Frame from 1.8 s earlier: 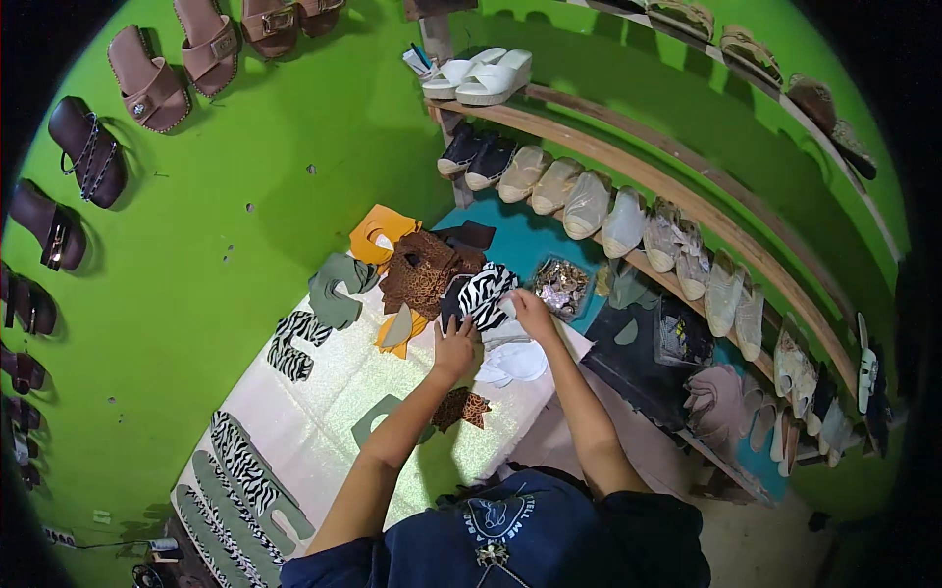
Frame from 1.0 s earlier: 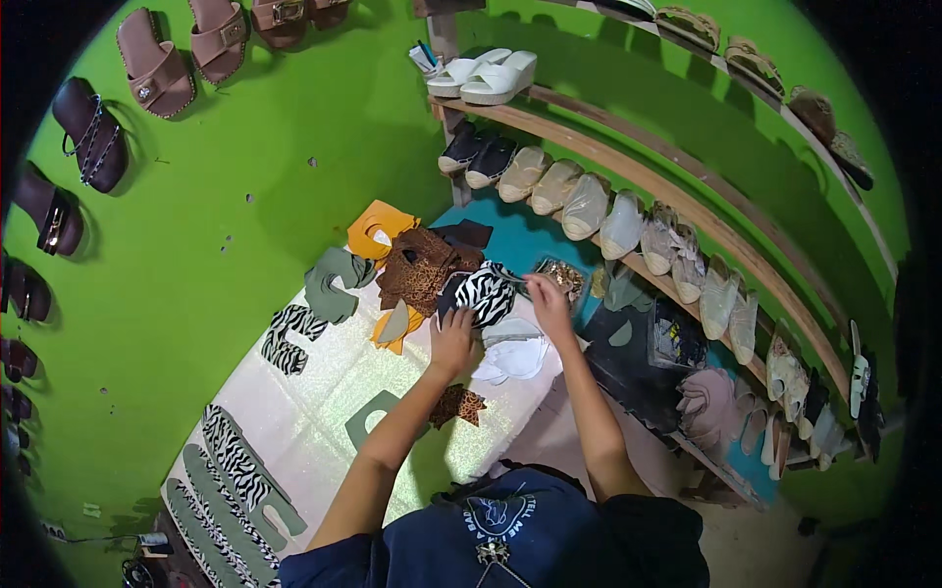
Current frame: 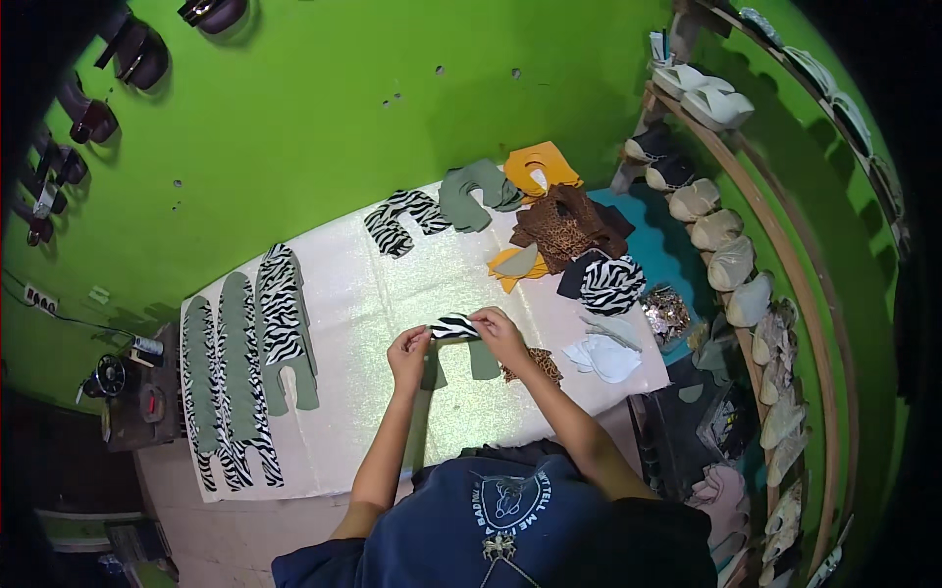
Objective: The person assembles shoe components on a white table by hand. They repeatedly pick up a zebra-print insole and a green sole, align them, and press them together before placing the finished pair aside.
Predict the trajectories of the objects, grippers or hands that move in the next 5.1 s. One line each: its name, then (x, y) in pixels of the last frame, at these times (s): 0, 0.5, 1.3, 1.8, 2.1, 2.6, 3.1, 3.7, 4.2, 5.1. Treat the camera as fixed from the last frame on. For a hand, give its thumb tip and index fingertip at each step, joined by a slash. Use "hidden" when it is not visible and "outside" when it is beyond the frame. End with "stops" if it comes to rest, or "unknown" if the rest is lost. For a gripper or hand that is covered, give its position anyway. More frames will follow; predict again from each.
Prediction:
left hand: (428, 332)/(424, 326) (423, 325)/(420, 324) (424, 326)/(421, 325) (425, 325)/(422, 323) (425, 325)/(423, 322) (434, 336)/(439, 325) (446, 340)/(450, 326) (431, 342)/(435, 326) (434, 340)/(435, 321) (442, 337)/(441, 320)
right hand: (475, 323)/(470, 319) (465, 316)/(463, 310) (467, 322)/(462, 313) (466, 323)/(462, 313) (466, 323)/(462, 312) (467, 326)/(462, 314) (457, 331)/(454, 318) stops

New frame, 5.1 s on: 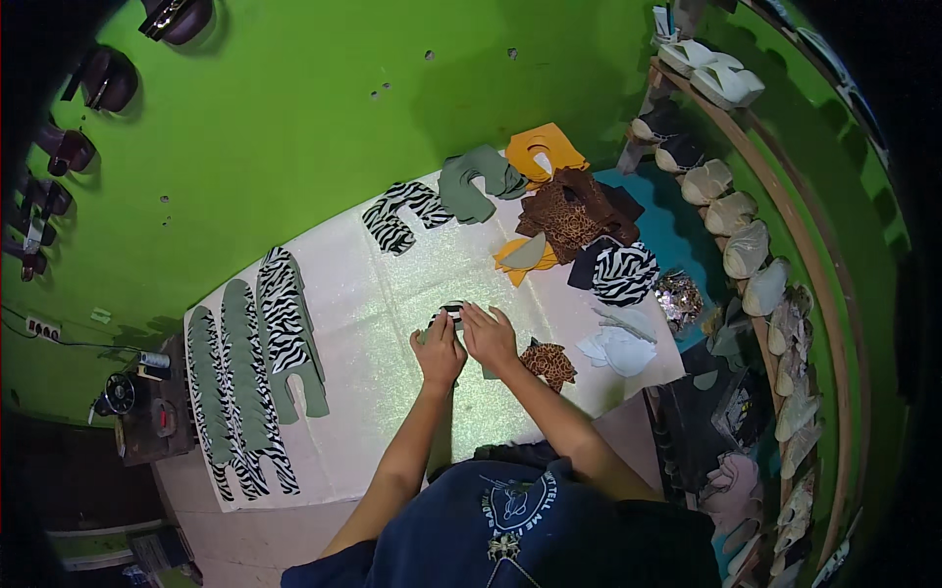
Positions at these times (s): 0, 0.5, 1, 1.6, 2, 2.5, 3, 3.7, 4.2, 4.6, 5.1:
small zebra-print fabric piece: (455, 312) (459, 311) (456, 311) (458, 308) (456, 310) (458, 308) (458, 307) (454, 309) (453, 312) (440, 325) (355, 386)
green U-shaped shoe piece: (458, 326) (458, 326) (458, 326) (458, 326) (458, 326) hidden hidden (456, 326) (457, 328) (443, 345) (356, 410)
left hand: (452, 334)/(450, 316) (458, 334)/(450, 305) (454, 330)/(436, 311) (455, 338)/(444, 312) (453, 337)/(436, 313) (457, 337)/(448, 315) (456, 336)/(446, 313) (439, 332)/(428, 319) (433, 323)/(420, 325) (418, 343)/(414, 343) (341, 407)/(341, 406)
right hand: (466, 325)/(464, 309) (469, 325)/(467, 313) (469, 324)/(467, 313) (455, 339)/(454, 319) (469, 330)/(470, 313) (461, 337)/(457, 317) (458, 326)/(458, 305) (476, 324)/(477, 310) (478, 319)/(483, 306) (465, 337)/(474, 332) (380, 390)/(388, 386)

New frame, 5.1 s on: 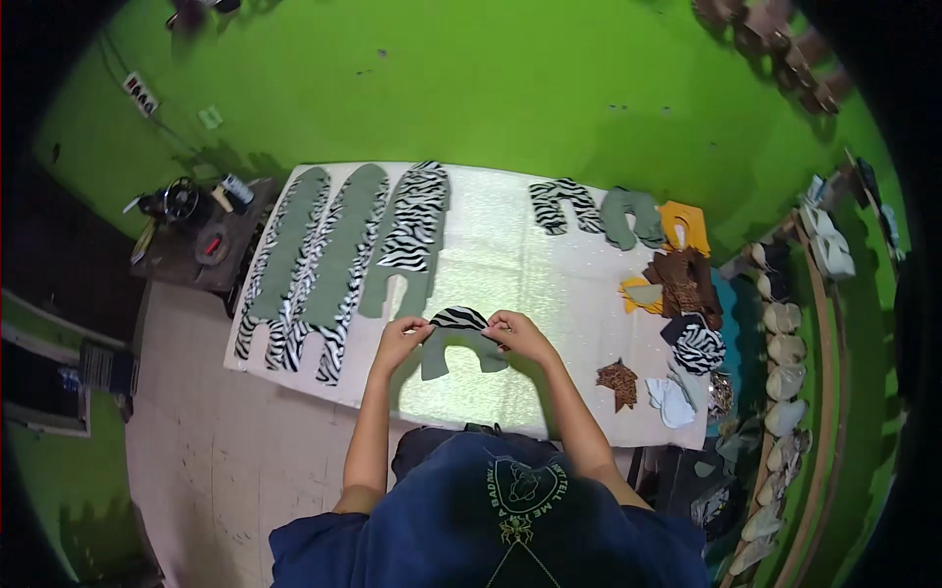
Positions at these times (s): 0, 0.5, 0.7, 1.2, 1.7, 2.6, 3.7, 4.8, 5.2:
small zebra-print fabric piece: (459, 318) (387, 317) (390, 311) (399, 287) (406, 268) stops
green U-shaped shoe piece: (461, 337) (391, 335) (392, 327) (402, 303) (408, 284) (406, 288) (407, 275) (404, 280) (402, 282)
left hand: (433, 329)/(430, 328) (369, 324)/(369, 325) (374, 316)/(374, 316) (381, 296)/(378, 295) (392, 275)/(389, 275) (381, 306)/(371, 295) (391, 267)/(385, 273) (384, 298)/(376, 286) (400, 297)/(396, 278)
right hand: (484, 332)/(489, 333) (416, 331)/(419, 332) (418, 326)/(422, 327) (427, 302)/(431, 305) (435, 283)/(440, 286) (426, 302)/(440, 287) (421, 283)/(433, 277) (427, 297)/(432, 287) (428, 319)/(433, 303)

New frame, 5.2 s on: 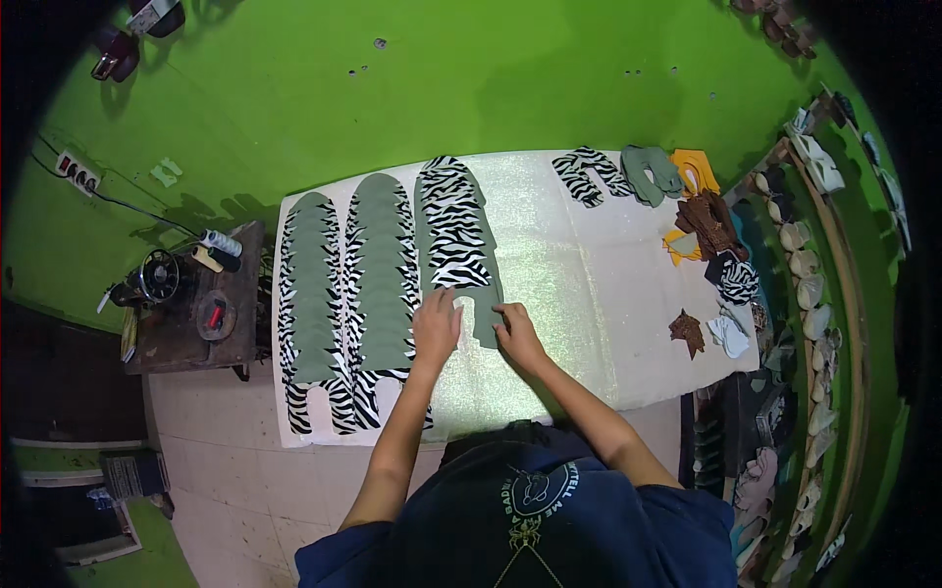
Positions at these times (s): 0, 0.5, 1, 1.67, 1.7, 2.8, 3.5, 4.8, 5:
green U-shaped shoe piece: (646, 157) (646, 157) (646, 157) (646, 157) (646, 157) (643, 161) (639, 162) (640, 294) (627, 312)
left hand: (461, 311)/(450, 291) (475, 315)/(469, 293) (481, 316)/(471, 291) (601, 289)/(598, 269) (606, 285)/(604, 266) (604, 179)/(602, 159) (608, 174)/(610, 165) (613, 305)/(603, 306) (601, 315)/(590, 318)
right hand: (496, 324)/(496, 306) (504, 328)/(499, 315) (500, 338)/(497, 323) (608, 293)/(608, 277) (613, 290)/(613, 275) (643, 173)/(637, 164) (640, 164)/(637, 161) (653, 300)/(650, 288) (640, 314)/(638, 301)

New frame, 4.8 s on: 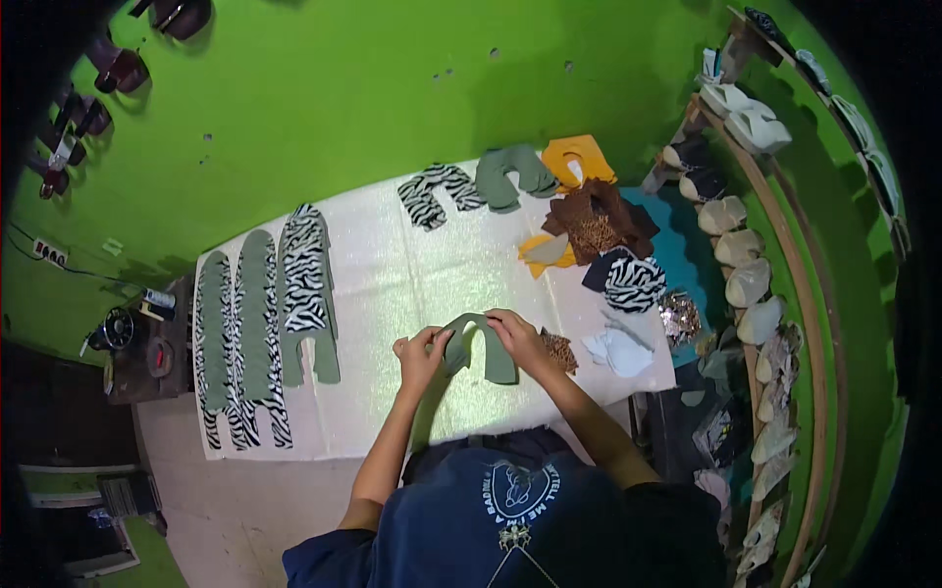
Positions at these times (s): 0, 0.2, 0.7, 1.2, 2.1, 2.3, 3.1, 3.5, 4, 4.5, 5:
green U-shaped shoe piece: (471, 320) (465, 339) (464, 333) stops
small zebra-print fabric piece: hidden hidden hidden hidden hidden hidden (630, 295) (630, 295) (632, 298) (639, 300) (662, 309)
left hand: (448, 333)/(443, 334) (441, 344)/(436, 346) (458, 355)/(456, 334) (459, 353)/(453, 326) (568, 322)/(575, 309) (595, 316)/(602, 301) (589, 316)/(602, 294) (585, 317)/(600, 293) (593, 324)/(607, 296) (605, 332)/(616, 305) (623, 314)/(634, 283)
right hand: (492, 324)/(490, 311) (485, 339)/(483, 325) (477, 343)/(479, 314) (466, 350)/(470, 321) (595, 330)/(597, 319) (617, 323)/(623, 310) (597, 311)/(619, 293) (616, 305)/(620, 299) (636, 301)/(637, 298) (653, 299)/(651, 299) (670, 309)/(670, 303)

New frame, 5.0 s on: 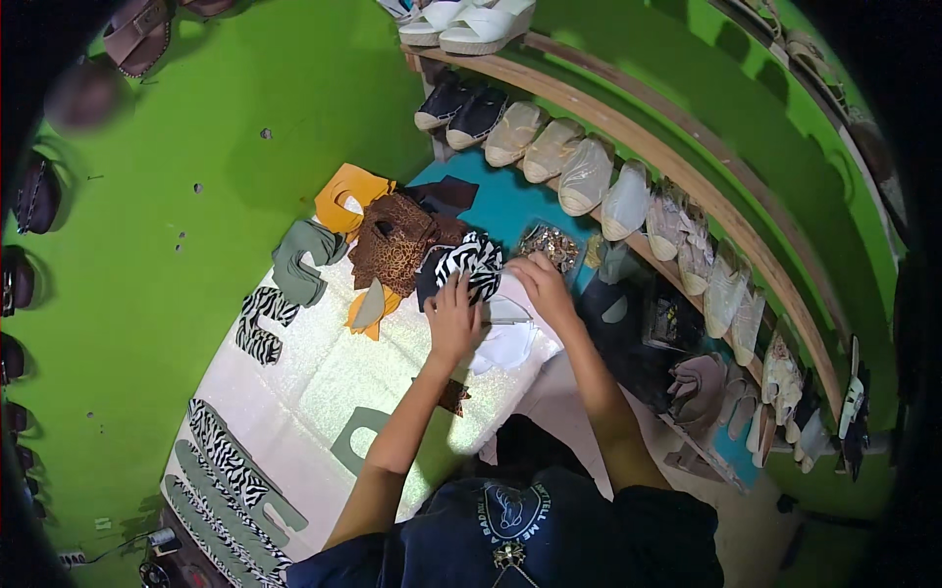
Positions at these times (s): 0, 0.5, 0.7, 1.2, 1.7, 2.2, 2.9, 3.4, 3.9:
small zebra-print fabric piece: (509, 275) (430, 329) (390, 370) (354, 415) stops
left hand: (478, 307)/(464, 273) (404, 346)/(405, 322) (370, 390)/(364, 369) (351, 441)/(336, 426) (338, 435)/(333, 427) stops
right hand: (514, 273)/(511, 265) (455, 346)/(442, 333) (422, 379)/(405, 369) (373, 406)/(363, 400) stops

